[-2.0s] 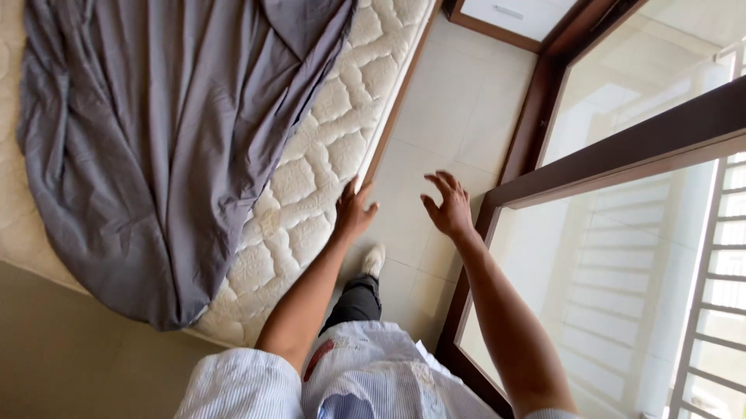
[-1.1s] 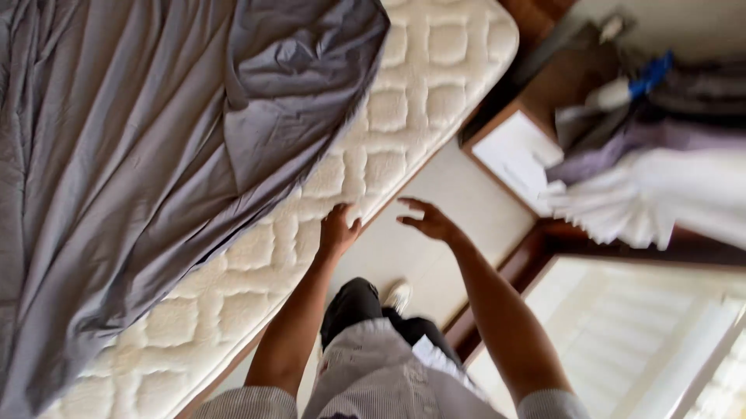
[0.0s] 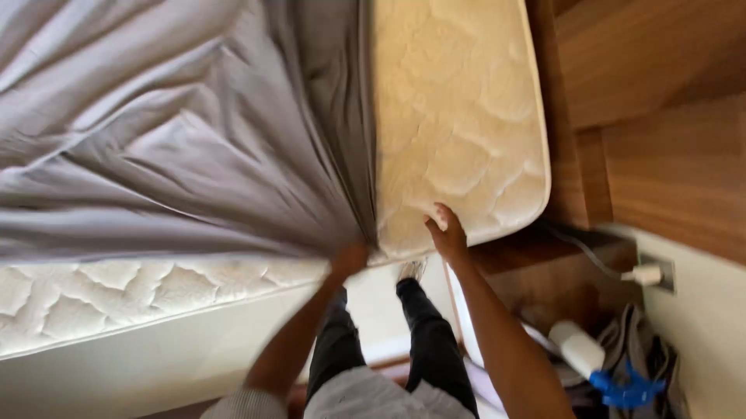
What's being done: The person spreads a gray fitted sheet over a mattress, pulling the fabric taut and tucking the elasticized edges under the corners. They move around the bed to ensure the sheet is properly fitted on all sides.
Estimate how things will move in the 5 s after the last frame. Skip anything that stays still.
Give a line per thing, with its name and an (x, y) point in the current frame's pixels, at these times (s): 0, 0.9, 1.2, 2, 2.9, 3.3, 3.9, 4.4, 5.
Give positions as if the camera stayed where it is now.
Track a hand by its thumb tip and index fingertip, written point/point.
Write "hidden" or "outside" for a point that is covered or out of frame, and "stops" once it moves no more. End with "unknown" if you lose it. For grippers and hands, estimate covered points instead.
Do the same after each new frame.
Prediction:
gray fitted sheet: (198, 134) (277, 145) (286, 141) (341, 139) (351, 148) (362, 145) (358, 141) (356, 149) (359, 151)
left hand: (365, 263)/(367, 252) (438, 253)/(434, 240) (426, 263)/(427, 250) (479, 212)/(462, 196) (467, 219)/(455, 200) (488, 234)/(491, 233) (482, 230)/(482, 218) (443, 290)/(452, 277) (474, 216)/(473, 200)
right hand: (425, 217)/(435, 203) (537, 207)/(531, 210) (518, 237)/(526, 222) (521, 231)/(519, 229) (527, 218)/(526, 229) (546, 214)/(561, 200) (529, 213)/(549, 212) (514, 214)/(535, 194) (529, 228)/(524, 219)

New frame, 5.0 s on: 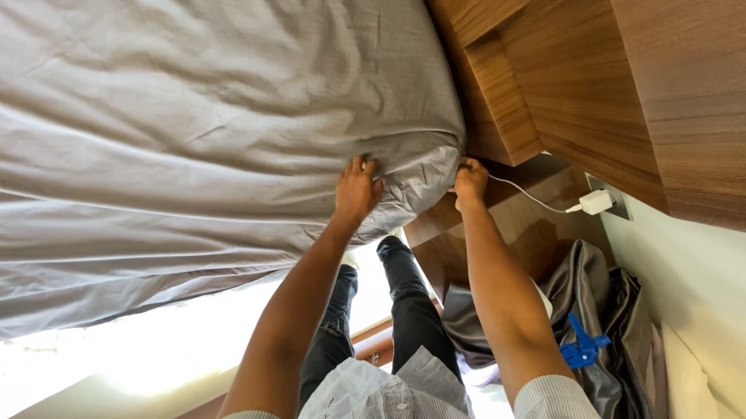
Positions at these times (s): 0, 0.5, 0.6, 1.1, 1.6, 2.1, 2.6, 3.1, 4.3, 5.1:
gray fitted sheet: (221, 145) (226, 142) (222, 143) (220, 148) (234, 145) (246, 143) (242, 141) (243, 126) (239, 90) (270, 57)
left hand: (380, 182)/(374, 163) (399, 185)/(398, 167) (402, 189)/(401, 170) (394, 193)/(393, 175) (413, 182)/(413, 151) (431, 169)/(431, 160) (440, 176)/(433, 146) (432, 168)/(436, 167) (440, 173)/(449, 171) (443, 167)/(449, 164)
right hand: (462, 171)/(456, 162) (471, 165)/(477, 152) (460, 172)/(463, 150) (446, 165)/(437, 161) (456, 150)/(462, 134) (463, 156)/(461, 147) (452, 169)/(460, 159) (444, 169)/(447, 163) (443, 166)/(445, 164) (437, 168)/(442, 166)

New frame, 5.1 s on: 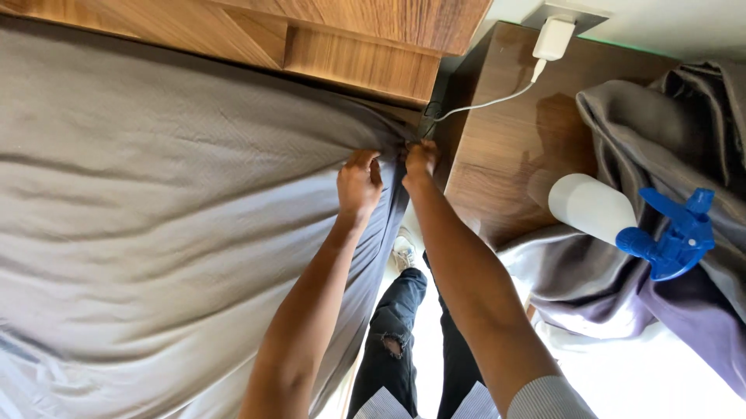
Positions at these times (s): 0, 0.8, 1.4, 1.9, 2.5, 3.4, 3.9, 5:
gray fitted sheet: (181, 215) (184, 209) (182, 215) (183, 212) (185, 215) (195, 327) (237, 315) outside
left hand: (373, 160)/(377, 152) (363, 163)/(362, 161) (303, 141)/(300, 142) (302, 143)/(278, 122) (371, 239)/(350, 209) (351, 347)/(336, 331) (340, 376)/(336, 366) outside
right hand: (411, 146)/(413, 139) (393, 153)/(387, 137) (400, 138)/(395, 130) (400, 139)/(395, 134) (385, 196)/(405, 172) (353, 324)/(332, 306) (326, 376)/(312, 367) outside

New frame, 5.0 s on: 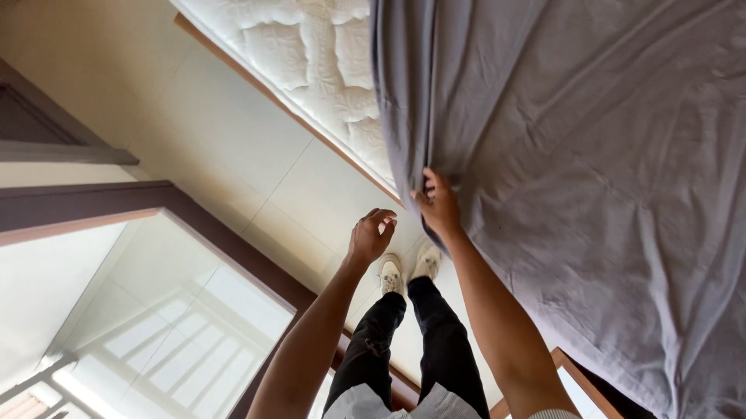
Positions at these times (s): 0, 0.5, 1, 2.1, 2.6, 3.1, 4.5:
gray fitted sheet: (571, 175) (587, 117) (553, 51) (506, 21) (559, 17) (502, 3) outside
left hand: (391, 224)/(394, 218) (389, 173)/(392, 160) (398, 135)/(398, 129) (285, 51)/(281, 63) (311, 51)/(309, 66) outside outside
right hand: (412, 193)/(418, 178) (405, 215)/(407, 213) (385, 85)/(407, 55) (360, 74)/(374, 73) (321, 71)/(325, 81) (297, 50)/(302, 48) outside

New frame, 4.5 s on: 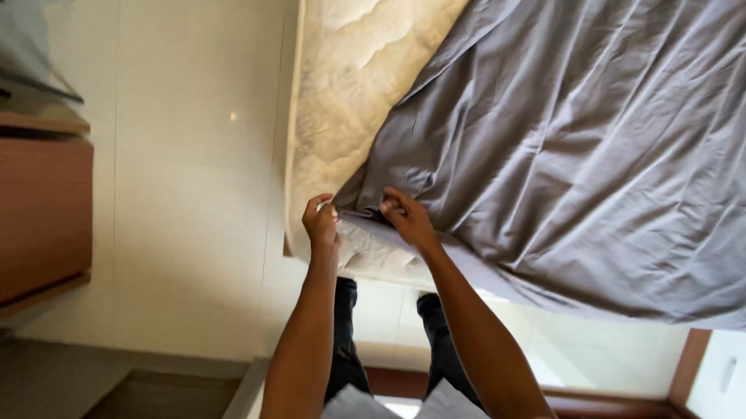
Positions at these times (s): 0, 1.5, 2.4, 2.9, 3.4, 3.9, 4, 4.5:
gray fitted sheet: (571, 163) (485, 181) (439, 211) (421, 195) (421, 165) (490, 131) (496, 108) (476, 80)
left hand: (333, 205)/(329, 194) (286, 213)/(279, 215) (281, 226)/(277, 209) (229, 165)/(227, 166) (245, 130)/(250, 126) (280, 58)/(284, 56) (292, 16)/(296, 16) outside
right hand: (383, 207)/(386, 191) (282, 241)/(284, 221) (273, 267)/(296, 249) (255, 206)/(273, 190) (273, 136)/(290, 127) (368, 50)/(398, 56) (375, 36)/(389, 32) (415, 9)/(444, 9)

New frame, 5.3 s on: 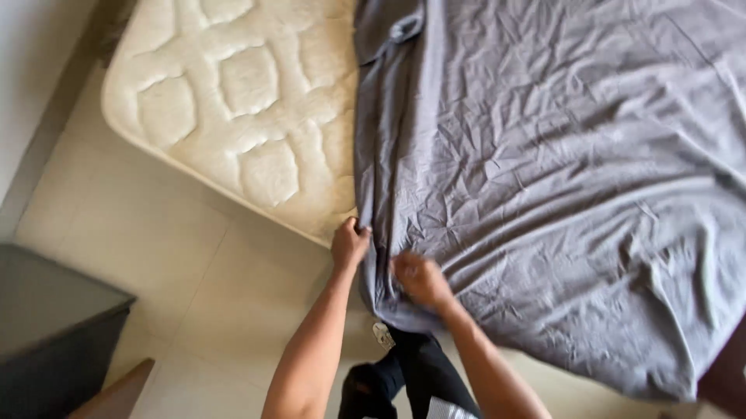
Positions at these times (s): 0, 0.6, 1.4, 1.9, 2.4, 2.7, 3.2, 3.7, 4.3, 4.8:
gray fitted sheet: (554, 186) (489, 140) (415, 135) (396, 130) (399, 143) (384, 126) (387, 149) (362, 151) (316, 139) (302, 138)
left hand: (367, 228)/(356, 224) (258, 248)/(255, 252) (257, 126)/(245, 119) (125, 153)/(131, 161) (171, 166)/(159, 169) (153, 165)/(150, 153) (219, 155)/(228, 154) (188, 159)/(186, 171) (129, 170)/(126, 181) (147, 167)/(143, 170)
right hand: (393, 274)/(392, 266) (353, 132)/(361, 130) (262, 171)/(268, 172) (308, 187)/(312, 183) (338, 196)/(343, 188) (321, 193)/(328, 184) (242, 166)/(246, 165) (254, 171)/(256, 183) (188, 172)/(195, 153) (182, 167)/(189, 149)

